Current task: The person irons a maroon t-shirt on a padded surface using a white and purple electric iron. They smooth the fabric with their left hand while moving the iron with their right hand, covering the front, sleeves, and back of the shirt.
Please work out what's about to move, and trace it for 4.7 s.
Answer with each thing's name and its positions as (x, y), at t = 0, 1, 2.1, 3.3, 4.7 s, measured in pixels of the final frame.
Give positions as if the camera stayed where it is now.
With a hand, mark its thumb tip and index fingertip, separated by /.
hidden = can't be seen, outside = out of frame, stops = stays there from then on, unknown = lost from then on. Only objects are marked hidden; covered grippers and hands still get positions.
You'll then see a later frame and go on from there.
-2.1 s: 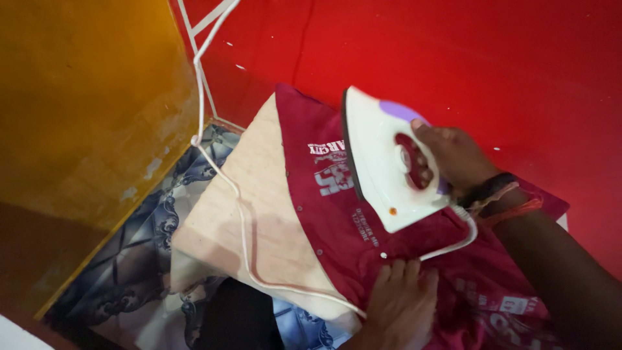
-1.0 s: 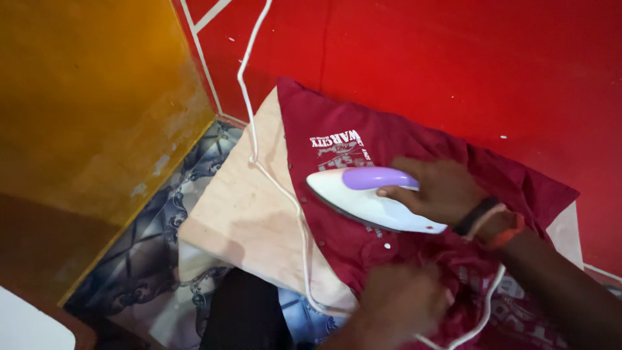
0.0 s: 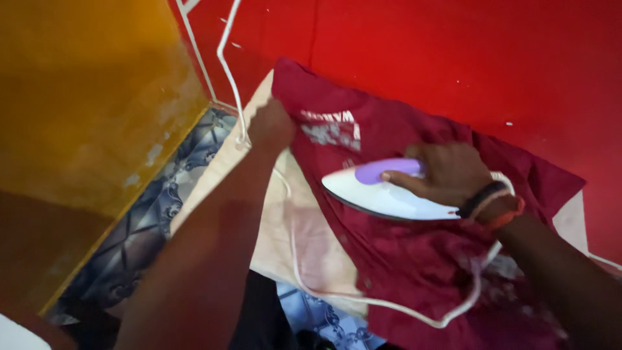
white and purple electric iron: (389, 192) (371, 176) (358, 178) (375, 170) (356, 176)
maroon printed shirt: (442, 231) (436, 226) (424, 217) stops
left hand: (285, 115)/(278, 111) (345, 216)/(331, 207) (399, 293)/(355, 207) (386, 269)/(351, 208) (385, 277)/(358, 211)
right hand: (388, 178)/(412, 166) (365, 159)/(386, 153) (356, 156)/(370, 146) (365, 151)/(384, 138) (348, 161)/(362, 142)

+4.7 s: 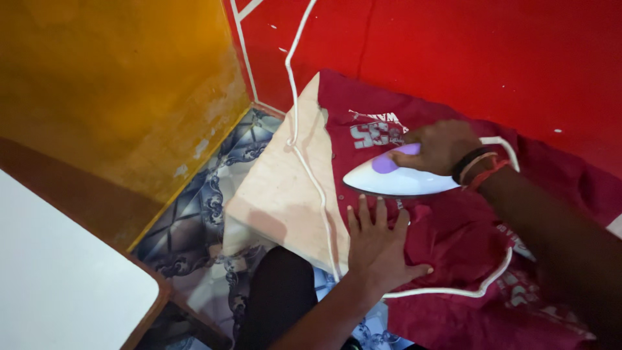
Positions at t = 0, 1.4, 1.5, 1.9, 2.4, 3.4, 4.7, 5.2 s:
white and purple electric iron: (400, 175) (381, 168) (382, 175) (383, 170) (393, 164) (400, 167) (428, 184) (419, 176)
maroon printed shirt: (471, 219) (471, 219) (471, 219) (471, 219) (471, 219) (471, 219) (480, 229) (480, 230)
left hand: (429, 273)/(403, 208) (430, 271)/(406, 208) (430, 272)/(406, 209) (432, 268)/(407, 206) (430, 266)/(407, 209) (420, 261)/(408, 218) (387, 195)/(386, 186) (424, 257)/(420, 225)
right hand: (394, 160)/(407, 143) (371, 152)/(388, 135) (370, 160)/(388, 139) (369, 152)/(384, 135) (383, 149)/(397, 134) (391, 150)/(411, 141) (424, 162)/(445, 161) (412, 153)/(434, 150)

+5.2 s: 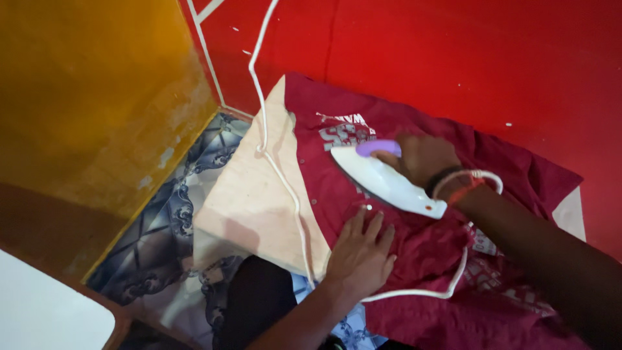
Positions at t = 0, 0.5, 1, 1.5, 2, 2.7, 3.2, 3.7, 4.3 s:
white and purple electric iron: (386, 179) (390, 182) (389, 182) (394, 188) (394, 186) (408, 200) (403, 202) (389, 186) (366, 180)
left hand: (395, 258)/(389, 226) (389, 262)/(367, 208) (374, 261)/(352, 211) (372, 259)/(349, 213) (370, 263)/(348, 209) (369, 256)/(338, 206) (368, 259)/(336, 206) (376, 252)/(344, 201) (378, 260)/(351, 204)
right hand: (377, 157)/(399, 153) (381, 164)/(406, 157) (379, 160)/(403, 156) (384, 170)/(407, 163) (386, 164)/(410, 156) (413, 204)/(418, 175) (408, 204)/(413, 178) (387, 172)/(405, 158) (353, 157)/(362, 153)

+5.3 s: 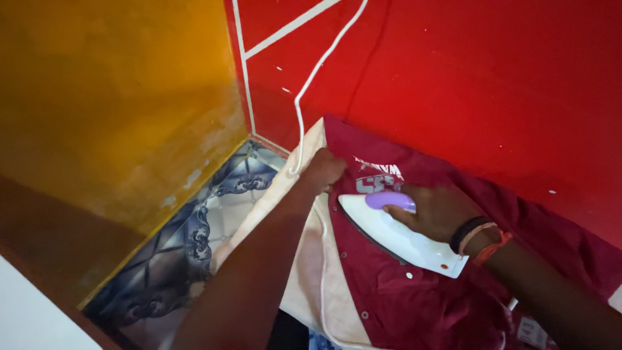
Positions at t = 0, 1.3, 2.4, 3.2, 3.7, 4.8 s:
white and purple electric iron: (398, 230) (383, 225) (426, 210) (609, 339) outside outside
maroon printed shirt: (476, 277) (470, 283) (484, 292) (479, 286) (467, 269) (493, 268)
left hand: (347, 163)/(339, 166) (342, 126)/(331, 109) (424, 282)/(413, 271) (446, 297)/(427, 239) (407, 223)/(392, 176) (377, 297)/(360, 261)
right hand: (390, 211)/(400, 194) (373, 205)/(385, 186) (420, 178)/(442, 173) outside outside outside

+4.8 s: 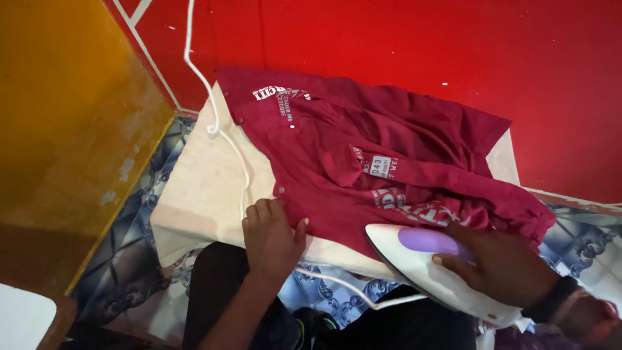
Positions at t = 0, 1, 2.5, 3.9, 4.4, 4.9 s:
white and purple electric iron: (437, 267) (379, 255) (361, 222) (353, 218) (359, 233) (346, 224)
left hand: (304, 222)/(282, 196) (290, 214)/(277, 200) (287, 199)/(278, 180) (286, 196)/(279, 188) (287, 199)/(281, 188) (288, 206)/(266, 180)
right hand: (436, 264)/(435, 227) (373, 245)/(376, 207) (357, 207)/(365, 188) (352, 201)/(366, 169) (356, 223)/(358, 197) (345, 212)/(349, 185)

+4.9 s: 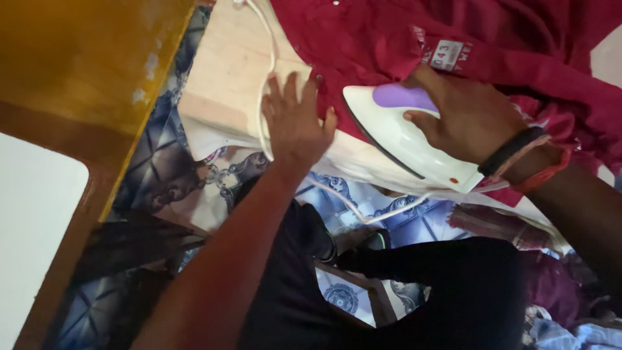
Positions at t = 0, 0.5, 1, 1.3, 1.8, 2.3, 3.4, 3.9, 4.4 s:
white and purple electric iron: (408, 134) (417, 139) (421, 150) (403, 139) (402, 148) (400, 143) (386, 143) (507, 202) (506, 184)
left hand: (333, 112)/(309, 78) (319, 114)/(287, 72) (323, 123)/(291, 74) (324, 123)/(291, 74) (324, 119)/(290, 71) (320, 120)/(289, 73) (310, 119)/(288, 74) (349, 108)/(311, 63) (434, 130)/(410, 71)
right hand: (410, 119)/(418, 85) (417, 126)/(420, 89) (412, 139)/(411, 101) (400, 126)/(401, 89) (398, 136)/(398, 96) (396, 130)/(396, 94) (382, 128)/(382, 93) (509, 193)/(518, 154) (517, 168)/(530, 137)

